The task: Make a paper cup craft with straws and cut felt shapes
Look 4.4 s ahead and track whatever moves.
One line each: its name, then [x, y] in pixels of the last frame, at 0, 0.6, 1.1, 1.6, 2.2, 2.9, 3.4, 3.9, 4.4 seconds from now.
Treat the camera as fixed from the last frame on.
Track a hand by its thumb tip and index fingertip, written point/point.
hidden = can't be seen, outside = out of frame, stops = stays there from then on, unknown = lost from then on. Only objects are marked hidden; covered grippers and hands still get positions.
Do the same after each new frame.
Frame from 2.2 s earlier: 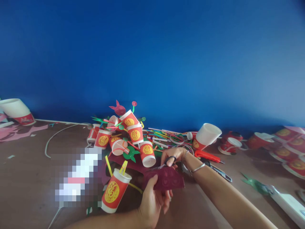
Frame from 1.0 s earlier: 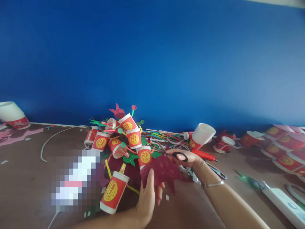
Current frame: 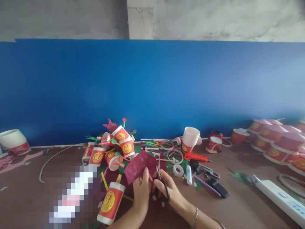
left hand: [149, 168]/[151, 184] [153, 169]/[153, 179] [152, 172]/[154, 177] [151, 171]/[155, 178] [147, 167]/[150, 182] [144, 170]/[141, 174] [140, 167]/[141, 170] [139, 165]/[138, 165] [140, 165]/[142, 170]
right hand: [154, 183]/[156, 182] [155, 180]/[155, 183] [155, 179]/[157, 182] [155, 179]/[157, 182] [153, 179]/[157, 182] [160, 181]/[158, 186] [162, 180]/[159, 184] [160, 186]/[157, 190] [156, 187]/[158, 192]

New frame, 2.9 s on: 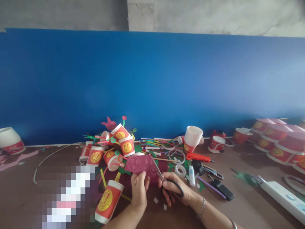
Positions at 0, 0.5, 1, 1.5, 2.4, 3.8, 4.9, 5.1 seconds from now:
black-handled scissors: [164, 179] [165, 178] [164, 182] [163, 183] [162, 181] [162, 181] [179, 175] [179, 176]
magenta felt piece with drawn circles: [142, 165] [141, 163] [142, 160] [144, 160] [145, 161] [149, 162] [149, 163] [153, 165]
left hand: [144, 170]/[141, 174] [140, 167]/[141, 170] [140, 165]/[138, 165] [141, 164]/[142, 170] [142, 165]/[144, 168] [146, 165]/[146, 171] [146, 165]/[145, 165] [147, 166]/[146, 168]
right hand: [162, 182]/[160, 187] [164, 181]/[161, 185] [162, 188]/[159, 192] [158, 188]/[159, 193] [156, 189]/[160, 192] [155, 187]/[159, 190] [183, 185]/[176, 183] [183, 188]/[175, 184]

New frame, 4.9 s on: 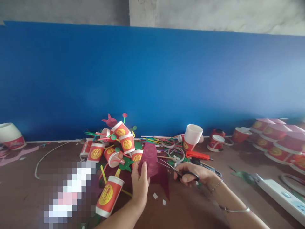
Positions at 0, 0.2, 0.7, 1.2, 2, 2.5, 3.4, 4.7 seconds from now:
black-handled scissors: [179, 172] [178, 173] [172, 175] [172, 176] [169, 175] [171, 172] [169, 171] [162, 179]
magenta felt piece with drawn circles: [149, 160] [153, 162] [156, 164] [155, 164] [158, 166] [157, 172] hidden [153, 172]
left hand: [146, 162]/[145, 162] [147, 163]/[146, 164] [151, 163]/[150, 166] [151, 163]/[149, 164] [156, 165]/[156, 167] [156, 165]/[154, 166] unknown
right hand: [182, 181]/[175, 179] [182, 184]/[175, 181] [171, 185]/[170, 185] [170, 185]/[172, 186] [165, 181]/[168, 184] [167, 179]/[170, 181] [163, 172]/[164, 173] [156, 186]/[161, 187]

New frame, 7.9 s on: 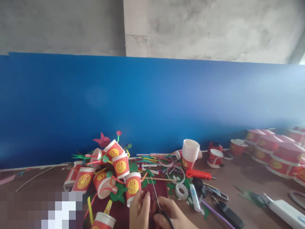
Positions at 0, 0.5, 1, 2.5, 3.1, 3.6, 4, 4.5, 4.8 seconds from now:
right hand: [152, 219]/[156, 217] [151, 220]/[154, 217] [151, 219]/[156, 218] [151, 212]/[156, 216] [152, 211]/[156, 216] stops

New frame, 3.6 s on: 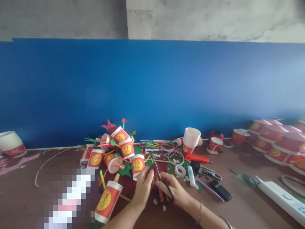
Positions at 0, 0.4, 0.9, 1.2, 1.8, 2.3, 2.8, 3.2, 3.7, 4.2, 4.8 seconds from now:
left hand: [155, 169]/[152, 176] [154, 168]/[150, 177] [153, 168]/[150, 177] [154, 169]/[151, 177] [152, 167]/[149, 178] [154, 169]/[151, 179] [155, 169]/[152, 180] [153, 169]/[150, 180] [152, 168]/[149, 180] [151, 167]/[149, 180] [149, 166]/[148, 179]

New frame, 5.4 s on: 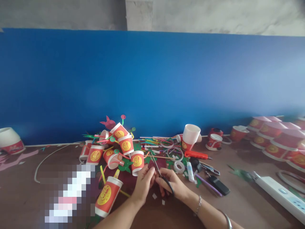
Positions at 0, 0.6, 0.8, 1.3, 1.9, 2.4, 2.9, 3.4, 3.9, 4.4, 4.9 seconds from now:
left hand: [156, 167]/[153, 175] [153, 165]/[151, 175] [153, 165]/[150, 175] [153, 165]/[152, 175] [152, 165]/[152, 175] [151, 164]/[149, 175] [155, 165]/[153, 176] stops

